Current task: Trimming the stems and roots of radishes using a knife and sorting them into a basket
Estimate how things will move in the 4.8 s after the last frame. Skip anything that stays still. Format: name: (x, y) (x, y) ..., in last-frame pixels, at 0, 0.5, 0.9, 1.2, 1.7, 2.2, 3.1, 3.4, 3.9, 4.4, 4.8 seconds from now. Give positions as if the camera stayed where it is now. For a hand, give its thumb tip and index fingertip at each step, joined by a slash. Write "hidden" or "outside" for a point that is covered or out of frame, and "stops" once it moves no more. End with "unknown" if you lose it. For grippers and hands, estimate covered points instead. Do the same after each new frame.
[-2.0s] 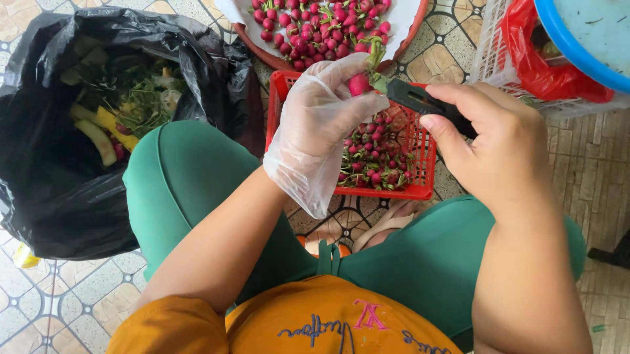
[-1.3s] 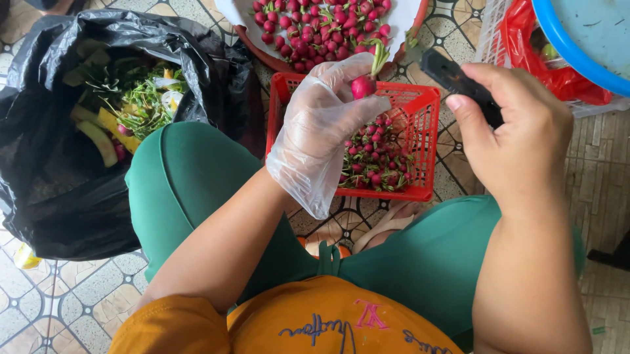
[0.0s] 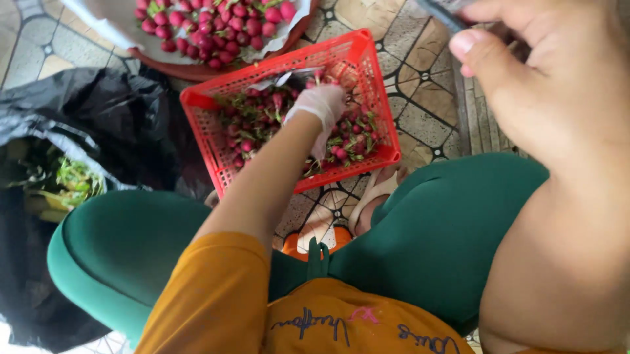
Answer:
black utility knife: (448, 18) (450, 4) (407, 4) (323, 17) (184, 139) (209, 128) (220, 115) (239, 92) (193, 121) (217, 111) (200, 127)
red radish with green stem: hidden hidden hidden (305, 87) (129, 136) (108, 153) (126, 134) (128, 131) (138, 119) (121, 128) (122, 115)
left hand: (345, 96)/(340, 103) (338, 156)/(341, 121) (340, 115)/(347, 105) (307, 92)/(311, 86) (112, 169)/(152, 119) (135, 170)/(128, 121) (167, 157)/(138, 96) (149, 146)/(143, 94) (120, 110)/(137, 120) (101, 116)/(121, 130) (102, 107)/(129, 122)
right hand: (470, 33)/(455, 9) (458, 23)/(451, 5) (421, 26)/(418, 4) (340, 42)/(339, 24) (205, 158)/(190, 121) (226, 145)/(200, 106) (243, 130)/(222, 101) (254, 107)/(244, 76) (212, 139)/(200, 105) (227, 128)/(214, 92) (224, 137)/(197, 109)

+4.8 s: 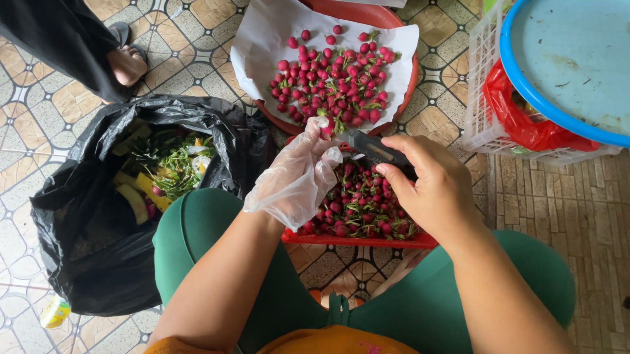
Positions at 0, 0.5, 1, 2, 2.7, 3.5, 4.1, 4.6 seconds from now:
black utility knife: (376, 151) (383, 146) (380, 146) (383, 158) (391, 150) (389, 149) (395, 142) (389, 147)
red radish with green stem: (326, 131) (328, 125) (329, 129) (339, 146) (341, 143) stops
left hand: (320, 122)/(325, 136) (317, 123)/(324, 133) (319, 118)/(329, 130) (360, 155)/(347, 132) (356, 156)/(349, 129) (359, 156)/(352, 130) (353, 144)/(356, 126) (363, 153)/(353, 127)
right hand: (384, 163)/(385, 140) (391, 160)/(395, 137) (392, 161)/(393, 138) (404, 172)/(394, 151) (412, 165)/(402, 148) (405, 161)/(396, 142) (413, 153)/(410, 137) (402, 157)/(396, 139)

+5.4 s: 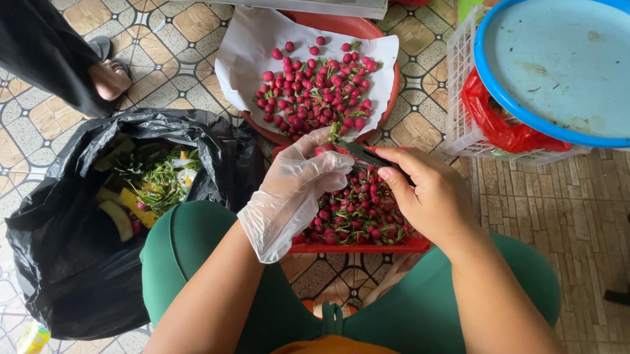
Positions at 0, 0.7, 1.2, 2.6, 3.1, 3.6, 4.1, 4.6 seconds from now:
black utility knife: (369, 157) (364, 158) (366, 158) (370, 158) (375, 160) (379, 155) (400, 144) (417, 144)
red radish with green stem: (324, 150) (322, 153) (321, 156) (325, 160) (325, 160) (329, 165) (325, 157) (331, 144)
left hand: (343, 160)/(339, 136) (347, 167)/(337, 139) (345, 170)/(336, 139) (339, 175)/(340, 144) (336, 177)/(337, 146) (342, 182)/(347, 139) (331, 176)/(337, 125) (331, 158)/(343, 117)
right hand: (382, 169)/(375, 151) (372, 166)/(367, 151) (377, 166)/(371, 157) (385, 164)/(376, 157) (385, 164)/(376, 156) (390, 163)/(383, 144) (409, 153)/(405, 136) (422, 150)/(420, 135)

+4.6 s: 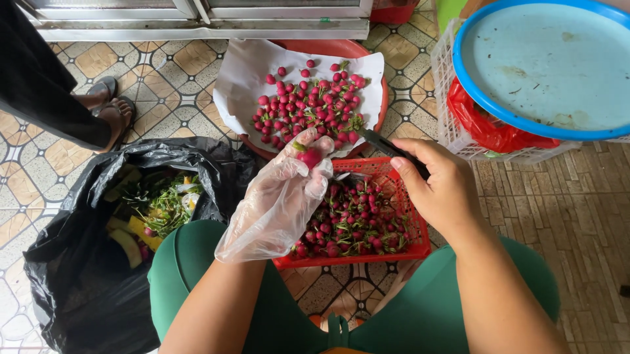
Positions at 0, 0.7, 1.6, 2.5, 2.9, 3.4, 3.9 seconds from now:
black utility knife: (392, 151) (389, 147) (379, 152) stops
red radish with green stem: (310, 157) (329, 167) (330, 157) (322, 156) stops
left hand: (311, 170)/(320, 132) (329, 164)/(334, 157) (321, 161)/(334, 155) (317, 157)/(326, 150) (322, 145)/(327, 143) (321, 152)/(334, 140) (314, 156)/(327, 141)
right hand: (397, 157)/(393, 143) (400, 155)/(395, 141) (382, 163)/(383, 142) (385, 165)/(386, 143) stops

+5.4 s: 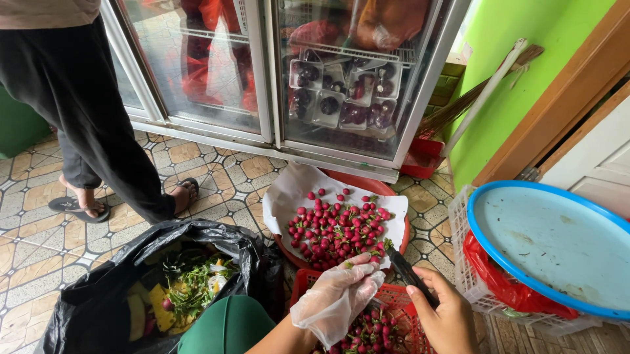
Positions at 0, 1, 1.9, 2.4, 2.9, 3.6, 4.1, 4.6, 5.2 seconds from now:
red radish with green stem: (358, 272) (359, 260) (357, 262) (359, 259) (357, 259) (358, 259) (357, 262) (356, 266) (367, 261)
left hand: (365, 269)/(368, 258) (353, 257)/(360, 259) (354, 255)/(363, 256) (354, 256)/(355, 264) (352, 254)/(350, 260) (349, 249)/(353, 241) (354, 253)/(367, 252) (361, 262)/(361, 256) (367, 262)/(372, 260)

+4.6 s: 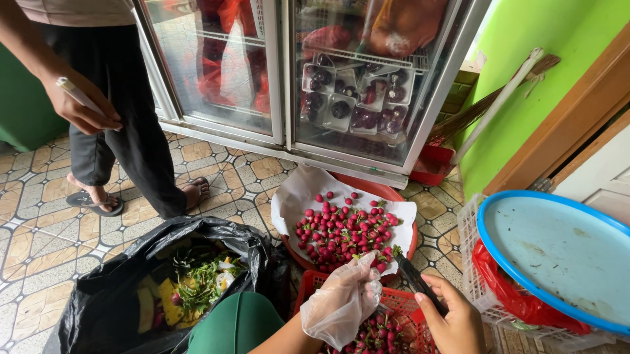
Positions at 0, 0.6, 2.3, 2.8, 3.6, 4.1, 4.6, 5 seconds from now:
black utility knife: (416, 279) (422, 283) (482, 275) (479, 270) (474, 263) (414, 261) (391, 278) (389, 285)
red radish with green stem: (365, 268) (377, 263) hidden hidden hidden hidden hidden hidden
red radish with long pale stem: hidden hidden hidden hidden hidden (366, 291) (358, 277) (359, 271)
left hand: (370, 265)/(370, 259) (376, 264)/(382, 262) (353, 241)/(346, 246) (398, 335)/(393, 330) outside (360, 281)/(375, 286) (353, 280)/(361, 269) (354, 277)/(357, 266)
right hand: (420, 297)/(424, 276) (428, 297)/(431, 279) (476, 278)/(482, 270) unknown

